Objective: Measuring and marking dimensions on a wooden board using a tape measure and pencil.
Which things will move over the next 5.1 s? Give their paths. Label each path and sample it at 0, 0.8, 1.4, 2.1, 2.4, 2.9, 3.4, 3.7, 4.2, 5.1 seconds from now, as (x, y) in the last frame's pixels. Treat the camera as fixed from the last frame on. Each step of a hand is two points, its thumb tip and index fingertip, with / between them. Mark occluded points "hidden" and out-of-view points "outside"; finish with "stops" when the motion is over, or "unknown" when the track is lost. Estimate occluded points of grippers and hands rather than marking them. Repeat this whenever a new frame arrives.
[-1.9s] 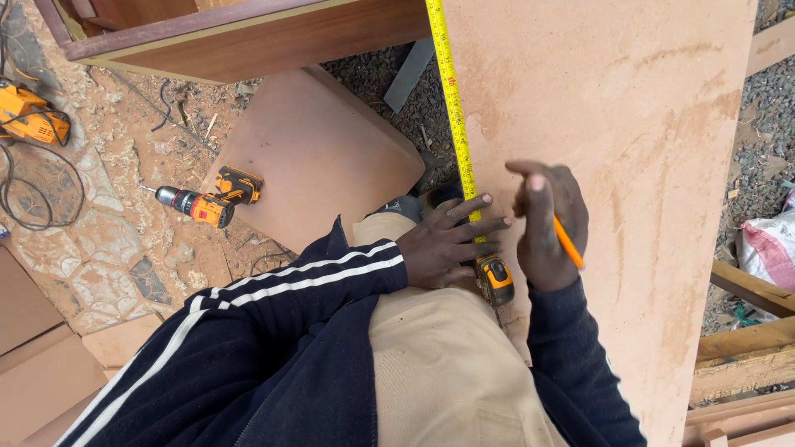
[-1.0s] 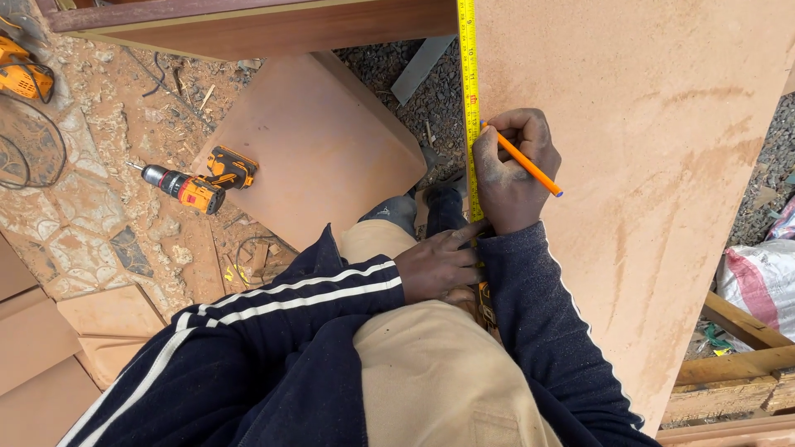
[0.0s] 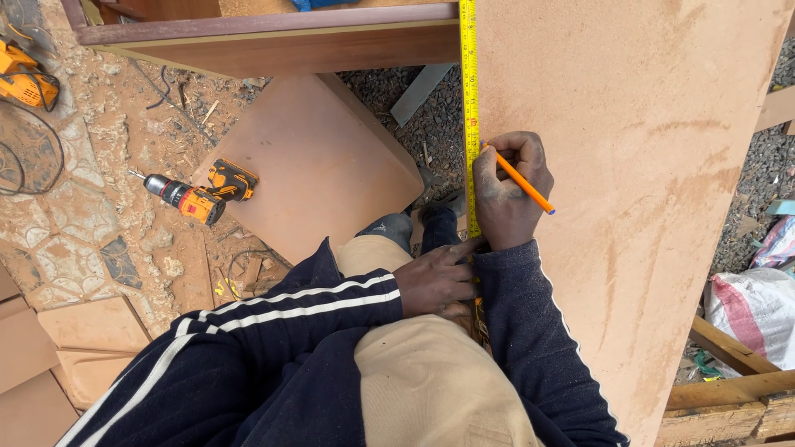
yellow and black tape measure: (479, 313) (498, 324) (487, 415) (429, 419) (392, 388) (323, 391) (283, 430) (296, 398) (358, 389) (406, 333)
orange pen: (520, 180) (548, 284) (537, 429) (457, 423) (417, 411) (524, 274) (652, 208) (729, 167) (563, 358) (528, 393)
left hand: (481, 316)/(485, 294) (487, 328)/(502, 294) outside/(477, 423) (377, 421)/(377, 406) (367, 382)/(382, 366) (319, 373)/(343, 363) (272, 412)/(293, 397) (286, 390)/(307, 375) (369, 362)/(381, 369) (413, 314)/(418, 296)
right hand: (493, 148)/(495, 148) (516, 238)/(503, 222) (516, 400)/(485, 384) (418, 420)/(428, 398) (382, 407)/(401, 380) (490, 265)/(457, 279) unknown

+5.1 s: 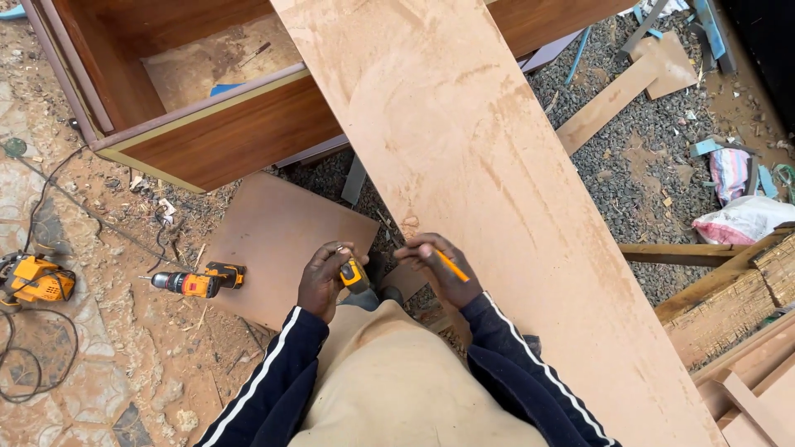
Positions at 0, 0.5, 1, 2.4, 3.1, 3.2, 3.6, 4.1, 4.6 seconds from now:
yellow and black tape measure: (353, 274) (373, 193) (390, 193) (397, 209) (384, 195) (376, 188) (379, 185) (389, 197) (394, 197)
orange pen: (450, 264) (393, 209) (407, 210) (413, 216) (367, 125) (368, 125) (391, 174) (406, 205) (411, 207)
left hand: (347, 251)/(352, 244) (341, 125)/(342, 132) outside (378, 177)/(373, 181) (374, 165)/(348, 151) (372, 165)/(330, 134) (375, 169)/(339, 127) (381, 173)/(344, 128) (380, 166)/(354, 132)
right hand: (420, 246)/(407, 239) (367, 203)/(380, 178) (386, 209)/(395, 189) (389, 217)/(403, 195) (348, 118)/(351, 116) (347, 119)/(355, 118) (363, 179)/(376, 158) (383, 212)/(393, 187) (390, 212)/(400, 190)

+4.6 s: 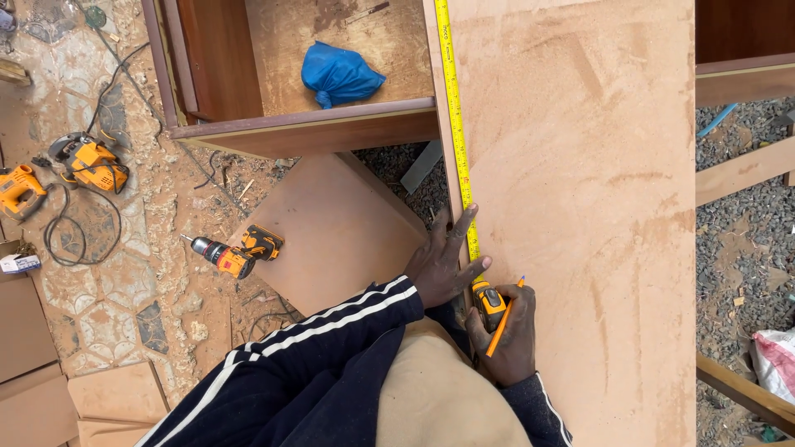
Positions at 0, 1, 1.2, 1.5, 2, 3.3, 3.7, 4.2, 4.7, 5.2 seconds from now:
yellow and black tape measure: (489, 304) (492, 299) (486, 297) (487, 297) (483, 291) (482, 291) (482, 288) (483, 289) (484, 295) (487, 307)
orange pen: (503, 319) (519, 219) (507, 217) (504, 220) (502, 221) (500, 224) (502, 224) (501, 222) (501, 222) (529, 277)
left hand: (487, 261)/(472, 207) (485, 262)/(485, 226) (484, 264)/(483, 227) (484, 268)/(481, 230) (484, 269)/(481, 228) (484, 273)/(478, 229) (484, 271)/(478, 227) (483, 269)/(477, 227) (482, 266)/(481, 220) (482, 268)/(485, 231)
right hand: (476, 312)/(498, 293) (498, 200)/(499, 191) (483, 194)/(487, 192) (480, 198)/(486, 198) (483, 197)/(487, 200) (481, 199)/(485, 202) (481, 199)/(486, 202) (483, 198)/(487, 200) (484, 199)/(487, 200) (512, 241)/(511, 235)

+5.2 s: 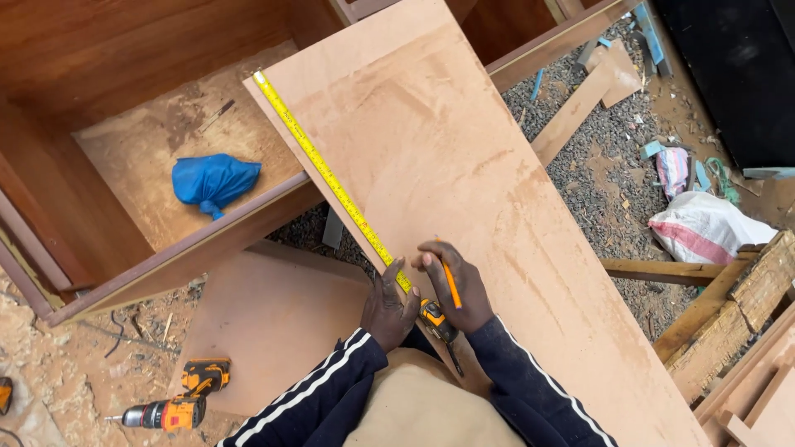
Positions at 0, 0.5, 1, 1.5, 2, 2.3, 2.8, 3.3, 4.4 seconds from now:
yellow and black tape measure: (435, 319) (433, 310) (478, 374) outside outside outside outside hidden hidden
orange pen: (450, 278) (440, 327) (490, 369) outside outside outside outside outside outside
left hand: (415, 289)/(402, 257) (414, 288)/(397, 254) (428, 355)/(384, 311) (468, 422)/(438, 381) (512, 422)/(484, 387) (496, 405)/(481, 410) (452, 403)/(450, 395) (346, 415)/(345, 398) outside
right hand: (421, 256)/(420, 251) (415, 320)/(438, 303) (470, 354)/(478, 353) outside outside outside outside outside outside

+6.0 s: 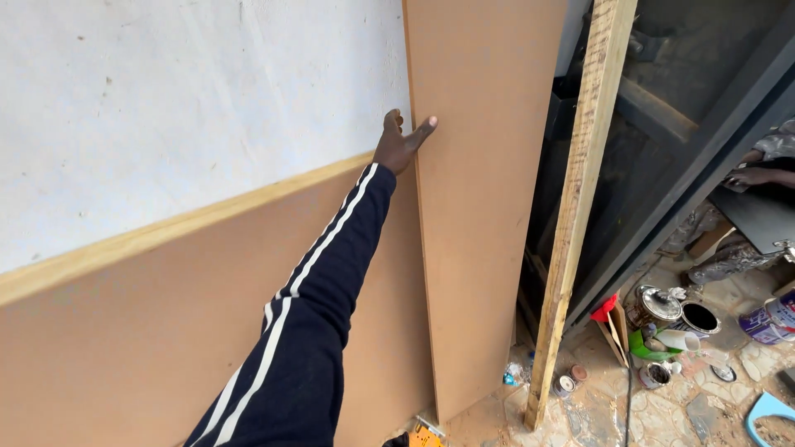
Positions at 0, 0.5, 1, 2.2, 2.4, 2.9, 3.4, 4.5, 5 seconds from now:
orange pen: hidden hidden outside (631, 307) (716, 372) outside outside hidden hidden
long clean MDF board: (478, 174) (471, 161) (478, 202) (604, 288) (669, 313) outside outside hidden hidden
left hand: (436, 119)/(396, 111) (435, 92)/(422, 106) (434, 122)/(402, 122) (593, 320)/(582, 257) (636, 366)/(642, 306) (635, 317)/(644, 329) outside unknown

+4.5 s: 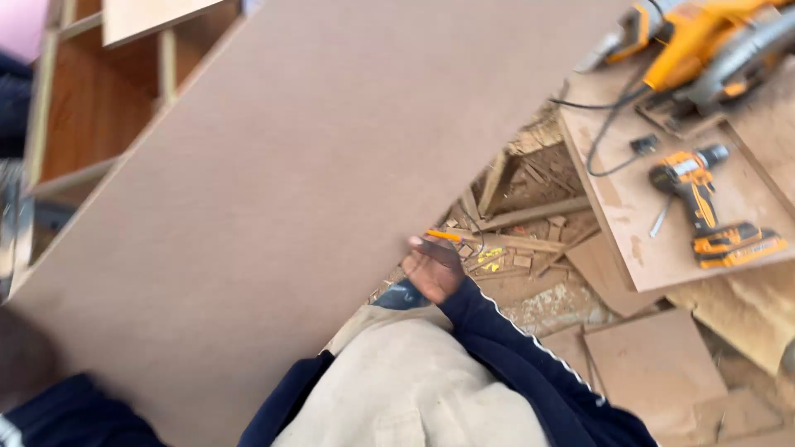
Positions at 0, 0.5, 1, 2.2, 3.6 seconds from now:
orange pen: (443, 236) (472, 64) (491, 14) outside outside
long clean MDF board: (298, 199) (365, 31) outside outside outside
left hand: (7, 239)/(36, 283) (150, 43)/(165, 107) outside/(245, 23) outside outside
right hand: (412, 240)/(436, 248) (448, 73)/(436, 48) (480, 16)/(476, 13) outside outside

